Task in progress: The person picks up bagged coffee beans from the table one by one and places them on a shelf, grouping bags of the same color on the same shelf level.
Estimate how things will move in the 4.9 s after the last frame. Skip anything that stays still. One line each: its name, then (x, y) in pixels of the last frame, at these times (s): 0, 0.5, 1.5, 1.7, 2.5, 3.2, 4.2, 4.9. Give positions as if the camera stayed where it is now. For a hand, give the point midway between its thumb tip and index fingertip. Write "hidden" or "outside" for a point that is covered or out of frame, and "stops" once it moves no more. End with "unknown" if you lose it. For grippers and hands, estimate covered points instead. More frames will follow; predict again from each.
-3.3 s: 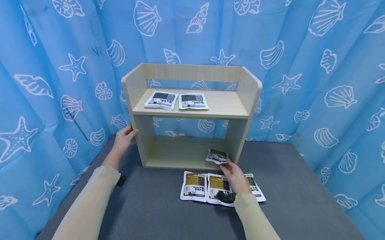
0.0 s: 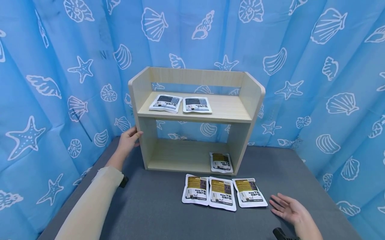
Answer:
yellow and white coffee bag: (249, 192) (249, 192) (248, 189) (248, 189) (249, 188) (244, 185) (227, 175) (218, 169)
right hand: (282, 194) (274, 197) unknown

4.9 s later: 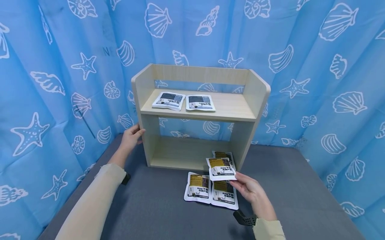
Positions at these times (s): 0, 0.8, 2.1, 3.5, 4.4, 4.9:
yellow and white coffee bag: (221, 169) (214, 164) (204, 159) (199, 156) stops
right hand: (239, 174) (231, 169) (220, 164) (216, 164) unknown

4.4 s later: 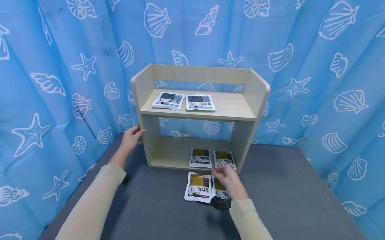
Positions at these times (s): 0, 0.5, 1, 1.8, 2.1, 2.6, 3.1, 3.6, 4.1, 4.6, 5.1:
yellow and white coffee bag: (221, 190) (221, 190) (221, 190) (221, 190) (221, 190) (221, 190) (223, 190) (225, 189) (227, 188) (229, 186) (227, 181)

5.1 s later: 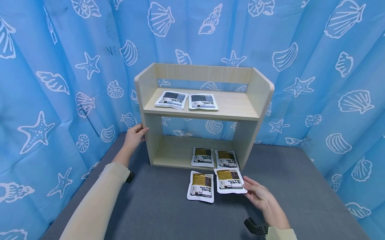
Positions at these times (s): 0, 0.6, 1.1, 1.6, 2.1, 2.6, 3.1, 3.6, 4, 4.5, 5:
yellow and white coffee bag: (230, 181) (223, 173) (216, 167) (210, 165) (204, 161) (198, 156) (193, 155) (188, 153) (186, 154) stops
right hand: (247, 181) (239, 174) (232, 168) (227, 166) (221, 162) (214, 158) (208, 155) (201, 153) (199, 152) (201, 154) (202, 155)

